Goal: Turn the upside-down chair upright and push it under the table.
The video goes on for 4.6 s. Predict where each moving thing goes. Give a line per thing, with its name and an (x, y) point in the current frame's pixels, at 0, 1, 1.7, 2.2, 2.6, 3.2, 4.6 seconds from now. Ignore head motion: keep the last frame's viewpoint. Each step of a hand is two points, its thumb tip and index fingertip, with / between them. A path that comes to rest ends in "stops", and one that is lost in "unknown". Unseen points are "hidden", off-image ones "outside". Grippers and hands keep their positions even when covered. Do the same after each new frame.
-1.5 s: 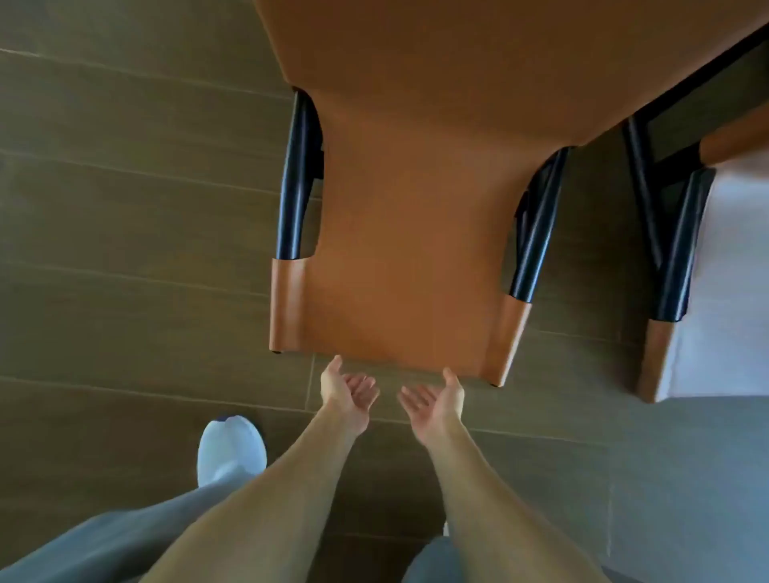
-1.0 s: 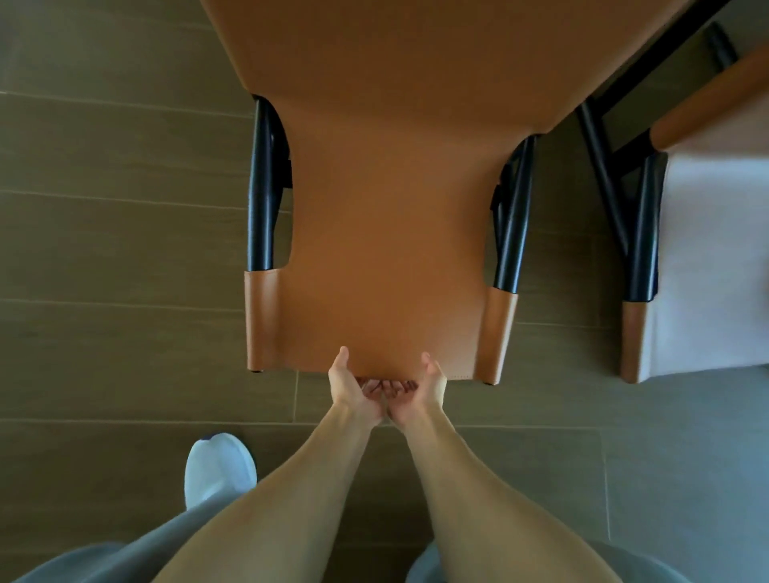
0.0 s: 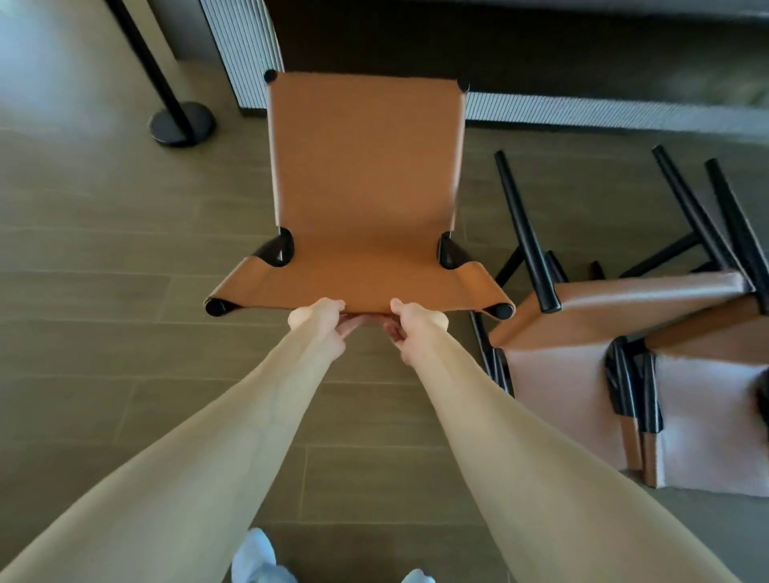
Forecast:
tan leather chair with black frame: (364, 222) (364, 129) (343, 147) stops
tan leather chair with black frame: (571, 349) (571, 349) (571, 349) (571, 349) (571, 349) (571, 349) (559, 367)
left hand: (345, 307)/(338, 303) (349, 77)/(339, 80) (655, 113)/(675, 119) outside outside (762, 485)/(743, 493) (588, 492)/(579, 499)
right hand: (389, 302)/(399, 309) (393, 70)/(403, 76) (723, 108)/(705, 119) outside outside outside (632, 478)/(615, 487)

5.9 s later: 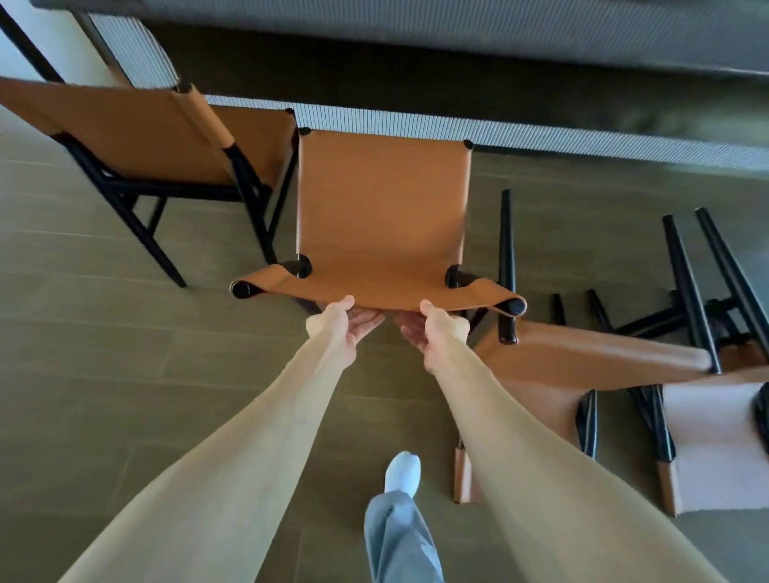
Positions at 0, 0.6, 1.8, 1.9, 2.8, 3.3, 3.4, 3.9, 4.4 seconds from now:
tan leather chair with black frame: (379, 240) (382, 190) (368, 194) stops
tan leather chair with black frame: (559, 391) (559, 391) (559, 391) (559, 391) (559, 391) (559, 391) (559, 391) (559, 391) (509, 409)
left hand: (358, 306)/(357, 306) (367, 169)/(361, 166) outside outside outside (659, 533)/(660, 539) (630, 526)/(632, 533) (541, 543)/(535, 543) (508, 506)/(507, 506)
right hand: (420, 306)/(421, 310) (427, 167)/(429, 172) outside outside outside outside/(749, 556) (716, 526)/(701, 540) (580, 528)/(568, 533) (548, 508)/(537, 509)

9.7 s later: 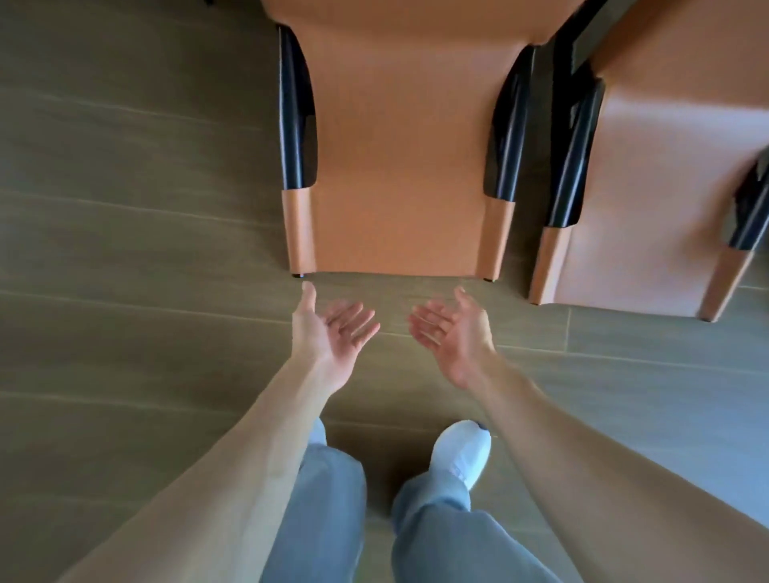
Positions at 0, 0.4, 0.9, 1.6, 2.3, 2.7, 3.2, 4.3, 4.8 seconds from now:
tan leather chair with black frame: (402, 84) (402, 84) (401, 178) hidden hidden hidden hidden outside outside
left hand: (314, 284)/(352, 303) (365, 263)/(373, 280) (375, 274)/(376, 288) outside unknown
right hand: (452, 291)/(424, 309) (454, 269)/(424, 277) (450, 265)/(430, 281) outside unknown

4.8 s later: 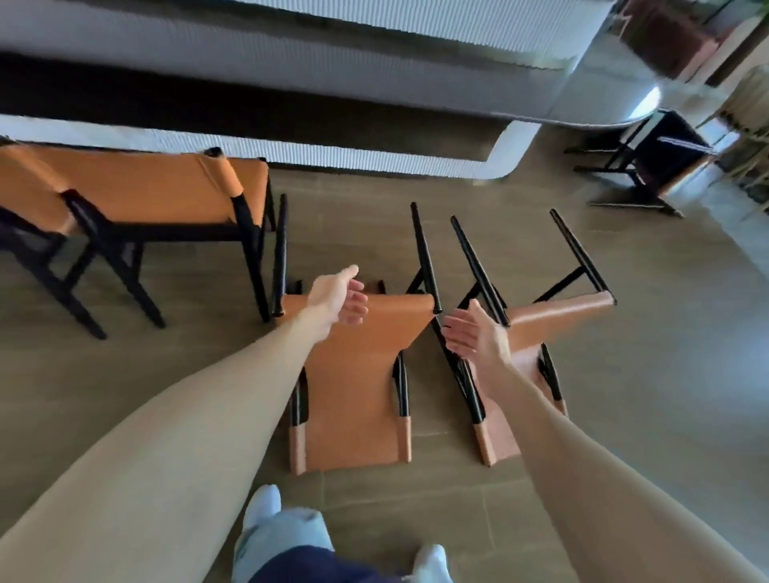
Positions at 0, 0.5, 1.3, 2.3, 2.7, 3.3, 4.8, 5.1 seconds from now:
tan leather chair with black frame: (352, 355) (352, 355) (352, 355) (357, 327) (355, 269) (356, 200) (536, 206) (536, 206)
left hand: (357, 268)/(364, 291) (337, 448)/(345, 459) (339, 460)/(345, 466) (351, 413)/(357, 423) (352, 316)/(349, 319) (355, 200)/(353, 202) (587, 140)/(589, 166) (748, 194)/(734, 228)
right hand: (470, 303)/(451, 317) (430, 404)/(424, 419) (379, 454)/(370, 468) (391, 419)/(390, 421) (391, 325)/(391, 321) (391, 208)/(391, 206) (636, 177)/(605, 183) outside

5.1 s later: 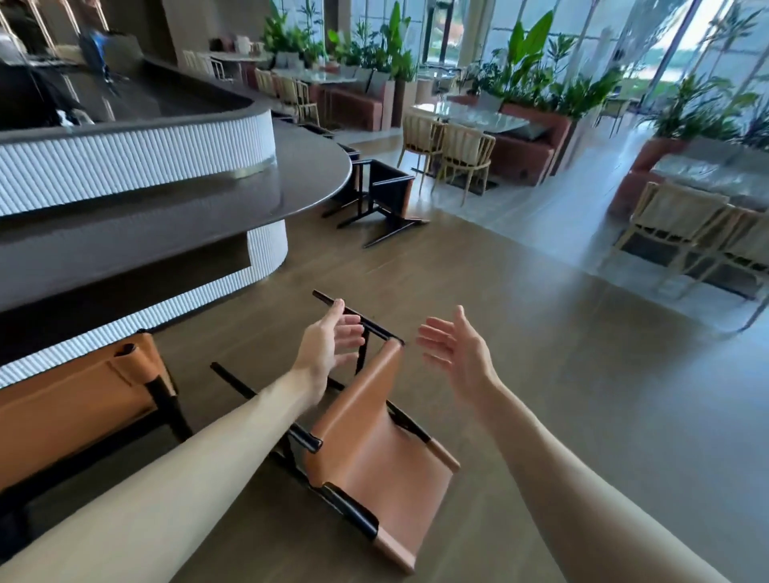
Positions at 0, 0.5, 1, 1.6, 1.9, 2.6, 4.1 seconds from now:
tan leather chair with black frame: (367, 445) (367, 445) (367, 445) (367, 445) (367, 445) (367, 445) (327, 349)
left hand: (340, 303)/(362, 324) (457, 251)/(465, 268) (468, 255)/(476, 270) (454, 417)/(464, 424) (443, 439)/(452, 443) (426, 521)/(430, 533) (360, 369)/(354, 377)
right hand: (454, 310)/(423, 324) (545, 274)/(523, 288) (550, 255)/(536, 270) (490, 337)/(493, 354) (468, 397)/(471, 413) (448, 475)/(448, 494) (397, 336)/(395, 338)

